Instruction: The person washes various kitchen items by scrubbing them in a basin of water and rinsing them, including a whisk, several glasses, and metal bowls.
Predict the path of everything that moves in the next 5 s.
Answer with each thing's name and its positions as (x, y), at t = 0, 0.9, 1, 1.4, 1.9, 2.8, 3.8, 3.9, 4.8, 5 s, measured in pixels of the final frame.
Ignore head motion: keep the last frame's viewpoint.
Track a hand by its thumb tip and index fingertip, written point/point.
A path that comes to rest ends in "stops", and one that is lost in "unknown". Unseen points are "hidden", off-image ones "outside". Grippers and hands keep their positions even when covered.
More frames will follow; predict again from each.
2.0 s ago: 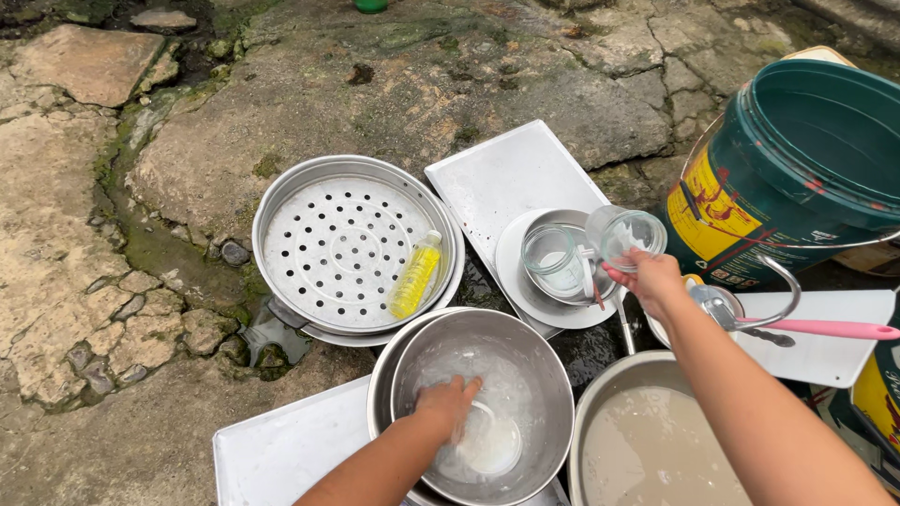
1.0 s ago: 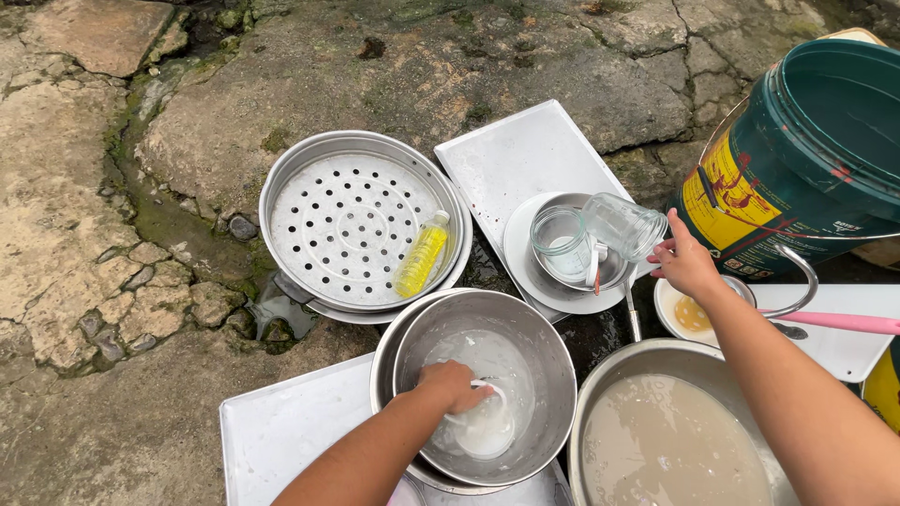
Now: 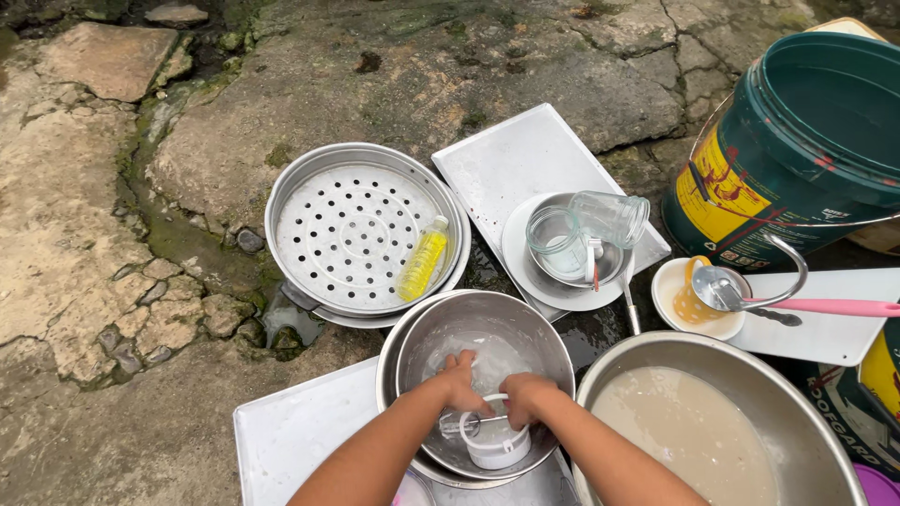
white plastic cup with handles: (496, 439) (543, 364) (554, 343) (625, 266) (586, 251) (588, 266) stops
metal mixer beater: hidden hidden hidden hidden hidden hidden (491, 403) (504, 404) (692, 389) (738, 461)
metal mixer beater: (464, 423) (494, 371) (491, 370) (492, 360) (489, 358) (464, 395) (465, 452) (463, 443) (703, 442) (682, 469)
left hand: (488, 418)/(471, 352) (502, 370)/(510, 363) (494, 368)/(502, 363) (486, 383)/(493, 370) (485, 380)/(489, 367) (468, 382)/(470, 344) (487, 428)/(472, 435) (488, 412)/(474, 418) (672, 430)/(671, 412) (663, 466)/(652, 455)
right hand: (518, 427)/(513, 413) (550, 355)/(532, 346) (576, 328)/(567, 308) (628, 243)/(640, 236) (578, 259)/(605, 221) (522, 341)/(516, 323) (488, 412)/(492, 396) (498, 406)/(500, 404) (701, 382)/(687, 375) (733, 458)/(726, 444)

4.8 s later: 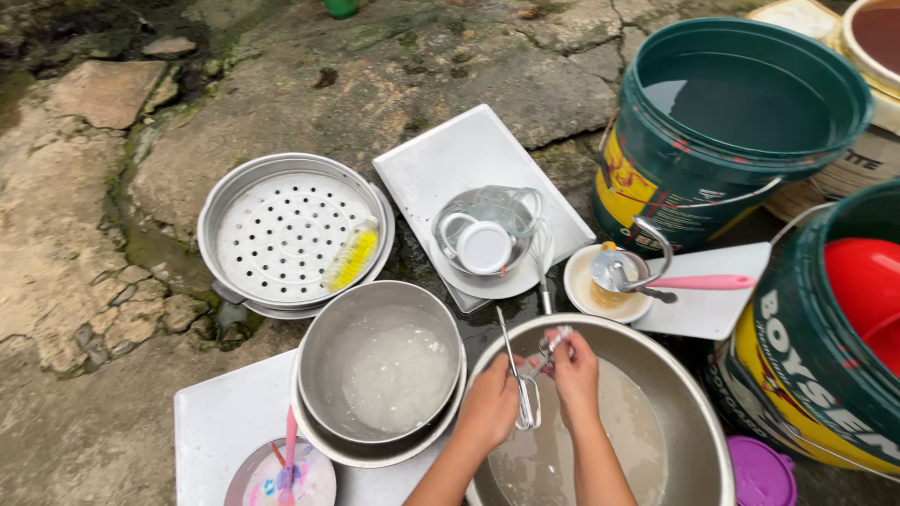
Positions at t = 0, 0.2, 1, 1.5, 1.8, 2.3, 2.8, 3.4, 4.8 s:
metal mixer beater: (548, 349) (618, 422) (568, 457) (572, 472) (526, 449) (568, 421) (546, 427) (533, 425) (553, 441)
metal mixer beater: (519, 387) (535, 419) (510, 427) stops
left hand: (508, 380)/(516, 366) (528, 420)/(526, 412) (560, 420)/(555, 422) (573, 439)/(581, 426) (525, 411)/(531, 402) (561, 394)/(561, 376) (538, 395)/(534, 400) (541, 397)/(541, 390) (564, 408)/(566, 413)
right hand: (556, 342)/(546, 336) (613, 419)/(609, 406) (575, 417)/(571, 423) (583, 438)/(567, 430) (629, 428)/(624, 433) (568, 390)/(559, 395) (570, 403)/(562, 386) (639, 426)/(634, 418) (581, 401)/(575, 411)

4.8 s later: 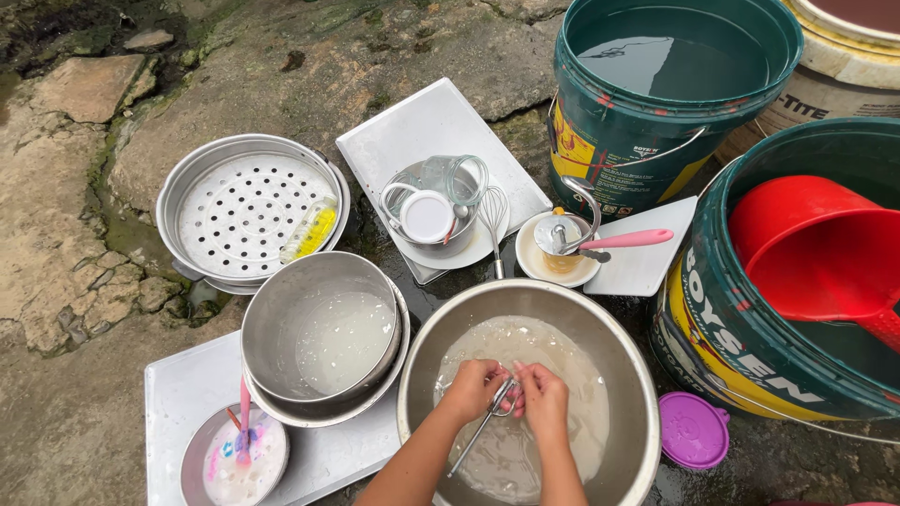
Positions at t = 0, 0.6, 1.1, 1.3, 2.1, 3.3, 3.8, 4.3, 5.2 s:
metal mixer beater: (492, 409) (508, 394) (548, 394) (530, 379) (543, 388) (483, 415) (498, 395) (504, 390) (503, 407)
left hand: (502, 377)/(505, 382) (509, 348)/(516, 347) (535, 369)/(544, 380) (524, 355)/(531, 370) (546, 374)/(535, 379) (480, 370)/(489, 371) (509, 352)/(517, 350) (495, 335)/(495, 323) (499, 371)/(503, 354)
right hand: (521, 370)/(516, 380) (522, 362)/(515, 363) (549, 355)/(537, 349) (555, 356)/(543, 354) (556, 363)/(551, 354) (580, 404)/(576, 397) (524, 369)/(518, 372) (511, 379)/(509, 375) (521, 373)/(508, 378)

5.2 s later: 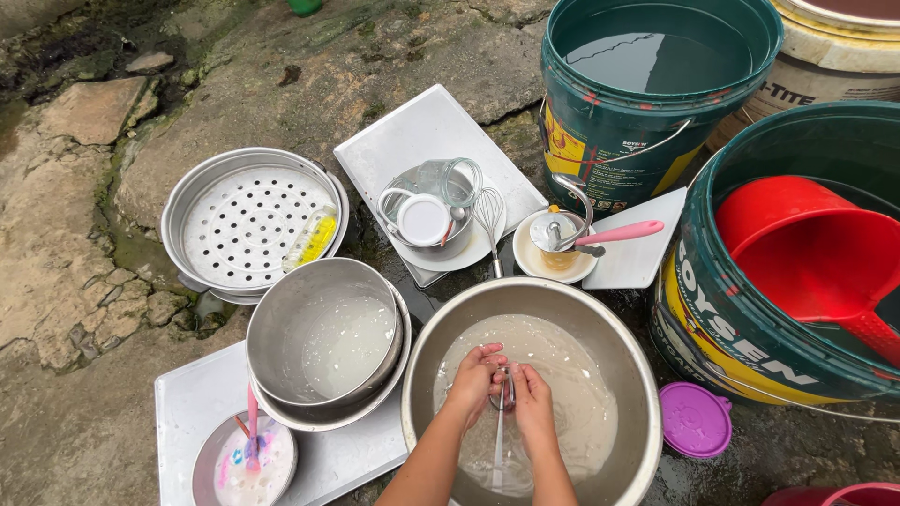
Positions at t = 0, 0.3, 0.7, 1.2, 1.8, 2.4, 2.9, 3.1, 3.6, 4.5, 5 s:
metal mixer beater: (502, 401) (524, 399) (535, 406) (548, 399) (527, 412) (496, 422) (475, 403) (477, 421) (499, 408) (498, 423) (499, 372)
left hand: (498, 366)/(501, 349) (501, 371)/(506, 363) (527, 381)/(525, 385) (544, 407)/(545, 413) (508, 380)/(506, 374) (493, 389)/(496, 390) (477, 377)/(475, 378) (481, 383)/(480, 377) (486, 385)/(488, 379) (490, 385)/(489, 379) (498, 346)/(506, 352)
right hand: (519, 366)/(506, 372) (532, 360)/(520, 361) (546, 360)/(538, 364) (568, 351)/(562, 357) (525, 368)/(520, 375) (552, 383)/(552, 380) (593, 395)/(588, 392) (535, 366)/(517, 367) (534, 358)/(517, 358) (551, 390)/(539, 390) (501, 381)/(505, 351)

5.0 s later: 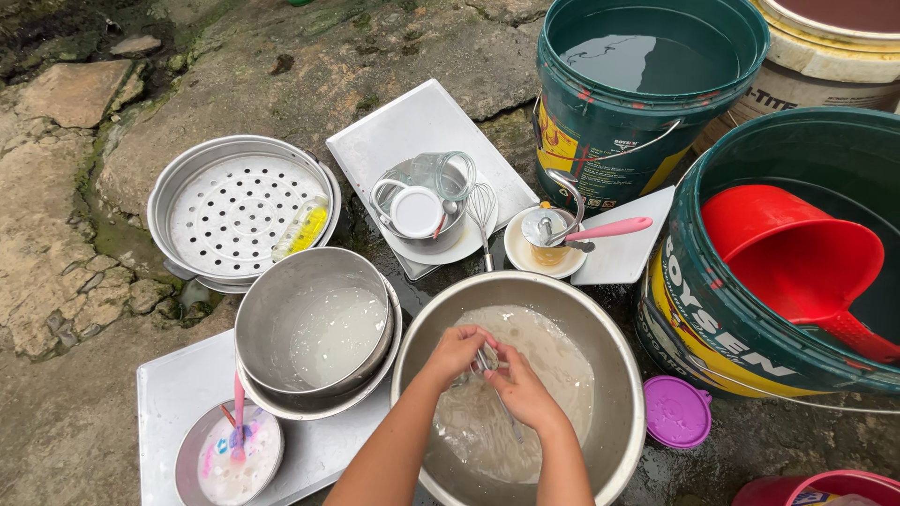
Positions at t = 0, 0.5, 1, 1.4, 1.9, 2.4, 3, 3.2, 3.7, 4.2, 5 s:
metal mixer beater: (487, 365) (551, 300) (617, 192) (589, 212) (555, 217) stops
metal mixer beater: (449, 378) (449, 378) (467, 378) (480, 379) (480, 382) (516, 367) (528, 375) (530, 385) (519, 379) (516, 378) (502, 401)
left hand: (486, 340)/(494, 346) (483, 300)/(492, 304) (466, 402)/(470, 374) (480, 390)/(483, 377) (472, 363)/(466, 363) (526, 369)/(524, 352) (547, 375)/(553, 380) (536, 362)/(539, 373) (507, 367)/(518, 369) (528, 383)/(535, 390) (500, 383)/(503, 393)
right hand: (488, 374)/(493, 344) (540, 294)/(561, 289) (611, 181)/(630, 190) (601, 197)/(614, 204) (561, 373)/(560, 383) (548, 395)/(543, 369) (549, 402)/(558, 405) (555, 412)/(562, 419) (540, 402)/(542, 406) (538, 407)/(539, 412) (531, 422)/(529, 429)

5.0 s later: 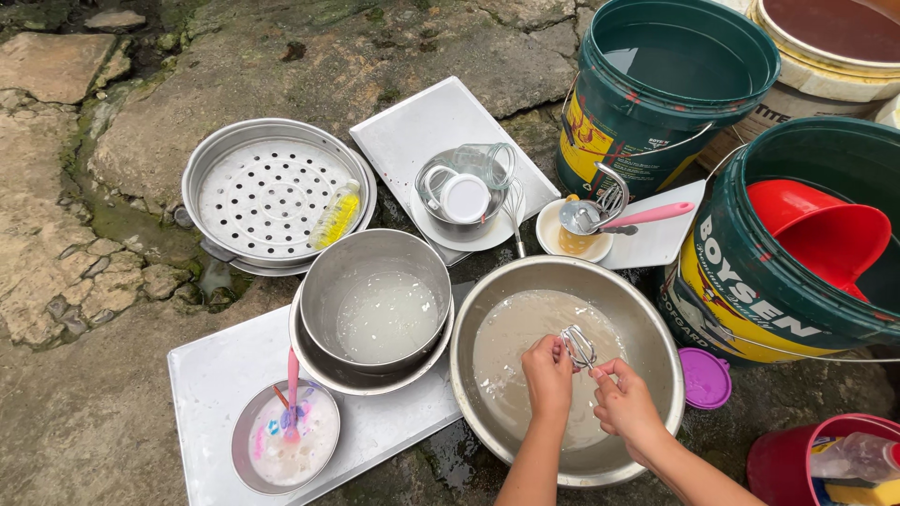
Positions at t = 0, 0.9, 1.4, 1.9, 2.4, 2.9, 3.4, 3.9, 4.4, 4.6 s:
metal mixer beater: (581, 351) (573, 365) (578, 357) (576, 362) (569, 362) (571, 357) (554, 362) (581, 340) (575, 346) (573, 347)
left hand: (568, 341)/(569, 350) (562, 364)/(575, 372) (520, 373)/(525, 370) (578, 367)/(581, 370) (553, 347)/(557, 355) (565, 355)/(565, 357) (534, 352)/(543, 352) (572, 351)/(576, 350) (557, 338)/(565, 336) (549, 333)/(556, 335)
right hand: (595, 374)/(593, 380) (593, 386)/(593, 386) (598, 384)/(598, 381) (600, 387)/(595, 382) (590, 386)/(589, 386) (593, 383)/(594, 378) (583, 388)/(579, 383) (597, 362)/(590, 351) (589, 365)/(583, 368) (587, 368)/(579, 369)

